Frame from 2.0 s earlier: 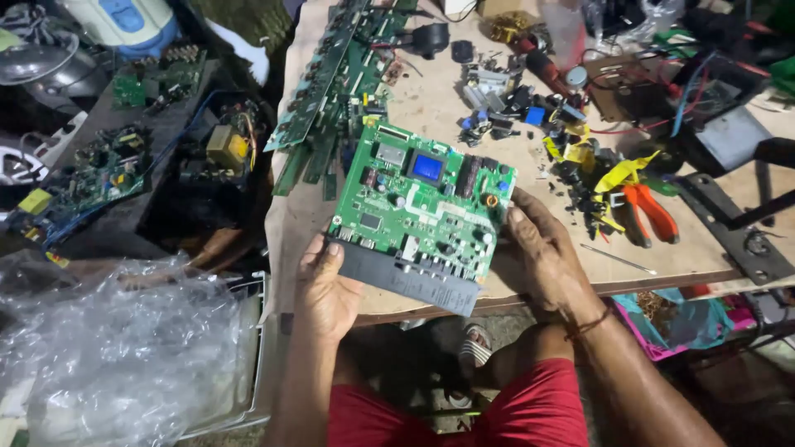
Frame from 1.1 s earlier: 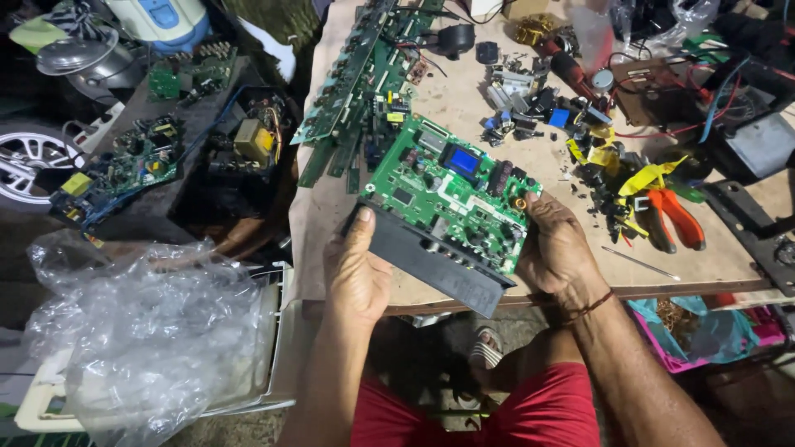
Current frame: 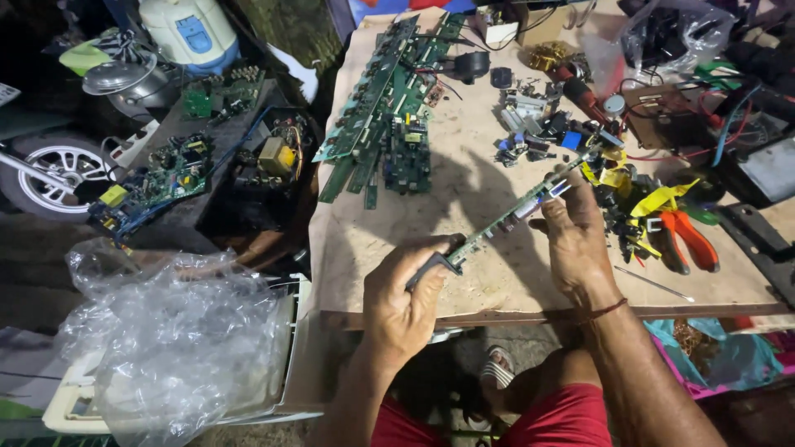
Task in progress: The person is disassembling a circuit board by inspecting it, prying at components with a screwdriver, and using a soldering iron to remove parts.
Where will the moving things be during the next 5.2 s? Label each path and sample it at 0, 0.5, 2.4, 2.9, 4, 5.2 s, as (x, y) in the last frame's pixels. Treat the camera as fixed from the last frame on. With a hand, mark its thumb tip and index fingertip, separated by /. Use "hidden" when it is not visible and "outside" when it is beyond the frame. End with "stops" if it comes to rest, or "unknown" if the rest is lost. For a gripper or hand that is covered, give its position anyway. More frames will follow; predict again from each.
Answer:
green circuit board with blue transformer: (512, 215) (485, 212) (461, 248) (460, 256) (507, 260) (486, 214)
black plastic port cover strip: (431, 269) (406, 243) (404, 271) (413, 278) (419, 265) (441, 300)
thin metal screwdriver: (655, 284) (655, 284) (599, 312) (549, 287) (528, 239) (586, 288)
left hand: (442, 268)/(448, 247) (468, 281)/(471, 269) (397, 257)/(402, 255) (416, 259)/(417, 261) (414, 247)/(403, 281) (460, 286)/(470, 287)
right hand: (549, 195)/(553, 173) (508, 279)/(516, 216) (615, 325)/(601, 312) (560, 282)/(566, 277) (563, 258)/(568, 252) (605, 290)/(586, 285)

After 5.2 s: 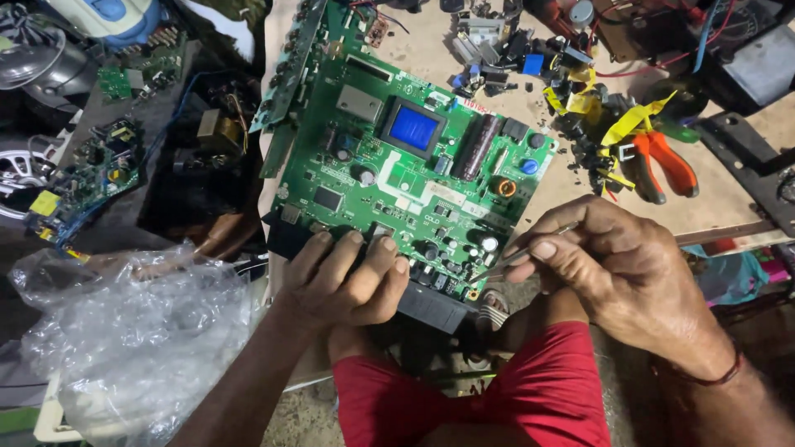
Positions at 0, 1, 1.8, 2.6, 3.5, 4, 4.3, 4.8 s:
green circuit board with blue transformer: (410, 178) (468, 229) (453, 205) (456, 221) (459, 198) (452, 188) (445, 191) (418, 177)
black plastic port cover strip: (370, 283) (385, 311) (355, 226) (350, 237) (348, 217) (341, 203) (347, 205) (337, 212)
thin metal screwdriver: (522, 252) hidden hidden hidden hidden hidden hidden (462, 231)
left hand: (394, 263)/(399, 265) (433, 302)/(427, 306) (394, 226)/(319, 170) (387, 193)/(372, 186) (392, 199)/(366, 174) (383, 208)/(346, 209) (383, 209)/(363, 205) (371, 195)/(358, 196)
right hand: (542, 253)/(524, 247) (556, 182)/(519, 189) (527, 191)/(513, 219) (527, 187)/(513, 228) (530, 204)/(509, 206) (502, 198)/(500, 167) (486, 197)/(508, 180) (508, 238)/(479, 210)

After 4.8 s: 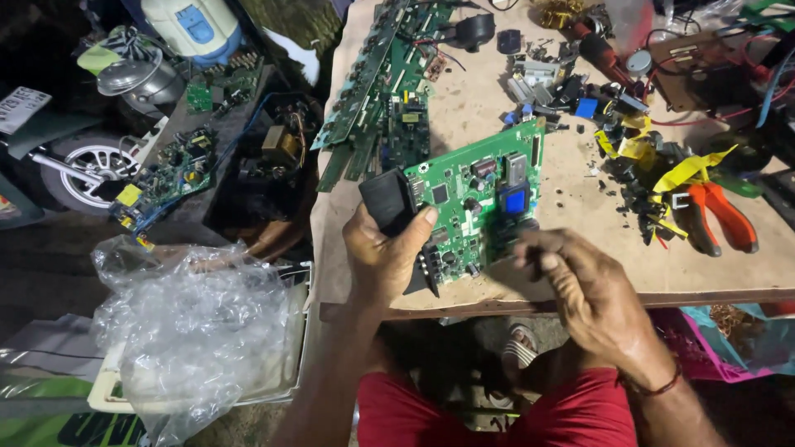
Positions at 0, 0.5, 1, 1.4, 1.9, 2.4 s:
green circuit board with blue transformer: (475, 202) (469, 202) (478, 211) (473, 228) (475, 235) (514, 195)
black plastic port cover strip: (397, 226) (398, 232) (405, 236) (406, 233) (421, 253) (365, 241)
thin metal screwdriver: (509, 257) (482, 271) (533, 229) hidden hidden hidden
left hand: (430, 214)/(417, 214) (426, 216)/(411, 210) (437, 224)/(424, 223) (445, 239)/(427, 222) (400, 209)/(408, 230) (295, 184)/(308, 182)
right hand: (554, 268)/(528, 239) (508, 288)/(485, 276) (562, 235)/(540, 219) (494, 180)/(506, 184) (492, 189)/(508, 192) (566, 133)/(573, 147)

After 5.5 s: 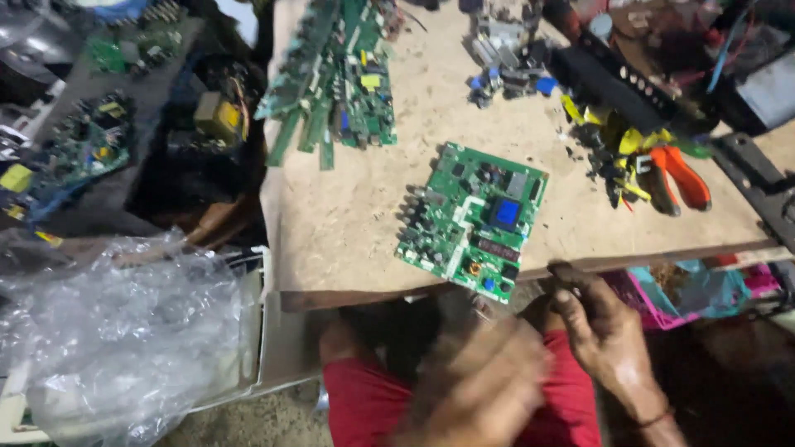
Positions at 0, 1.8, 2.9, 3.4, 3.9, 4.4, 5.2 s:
green circuit board with blue transformer: (475, 219) (490, 221) (479, 212) (488, 221) (507, 190) (491, 198) (481, 200)
thin metal screwdriver: hidden hidden (578, 344) (561, 305) (598, 304) (554, 280) (524, 282)
right hand: (563, 301)/(557, 276) outside (607, 369)/(628, 374) (601, 353)/(601, 356) (638, 335)/(657, 342) (588, 335)/(583, 325) (539, 332)/(540, 316)

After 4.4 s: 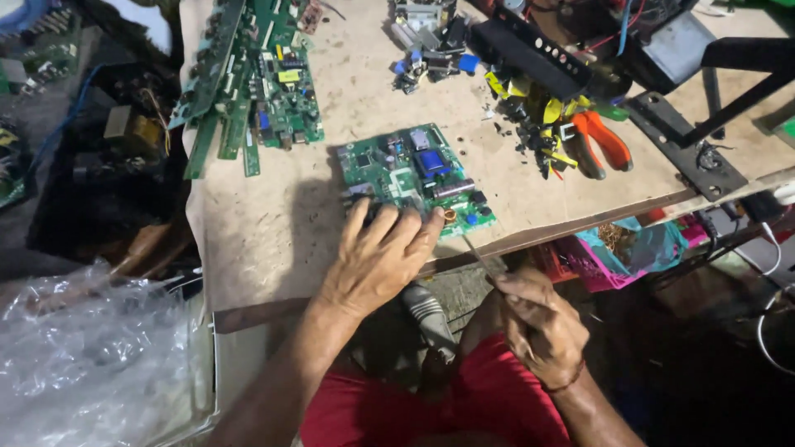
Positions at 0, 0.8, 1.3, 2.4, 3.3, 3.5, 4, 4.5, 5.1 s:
thin metal screwdriver: (479, 260) (453, 265) (454, 265) (448, 268) (479, 251) (478, 248) (472, 256) stops
left hand: (433, 236)/(439, 210) (431, 256)/(406, 206) (432, 257)/(407, 206) (433, 258)/(409, 206) (448, 250)/(419, 203) (456, 250)/(427, 203) (451, 248)/(443, 196) (450, 248)/(422, 190) (453, 252)/(420, 193)
right hand: (516, 309)/(511, 300) (472, 313)/(471, 297) (472, 316)/(470, 293) (457, 325)/(455, 319) (505, 277)/(495, 251) (511, 282)/(487, 246) (496, 283)/(500, 278) (486, 277)/(496, 279) (487, 281)/(491, 290)

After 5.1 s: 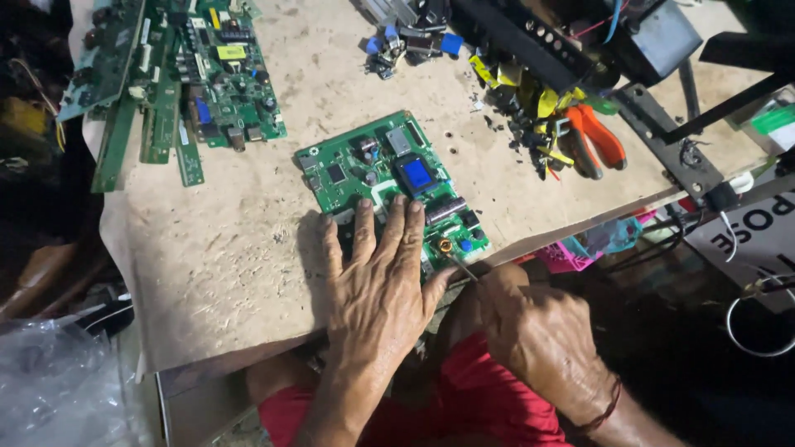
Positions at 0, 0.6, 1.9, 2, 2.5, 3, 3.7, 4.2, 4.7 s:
thin metal screwdriver: (466, 269) (465, 269) (458, 276) (456, 272) (460, 261) hidden hidden hidden (514, 198)
left hand: (455, 270)/(416, 203) (463, 265)/(416, 199) (466, 258)/(416, 199) (465, 257)/(416, 196) (460, 260)/(417, 202) (455, 264)/(416, 201) (444, 269)/(420, 198) (452, 261)/(413, 197) (451, 262)/(453, 230)
right hand: (490, 296)/(494, 307) (478, 299)/(483, 296) (465, 290)/(460, 293) (463, 286)/(462, 284) (466, 274)/(477, 281) (488, 241)/(496, 253) (474, 259)/(490, 266) (468, 252)/(482, 249) (528, 210)/(533, 213)

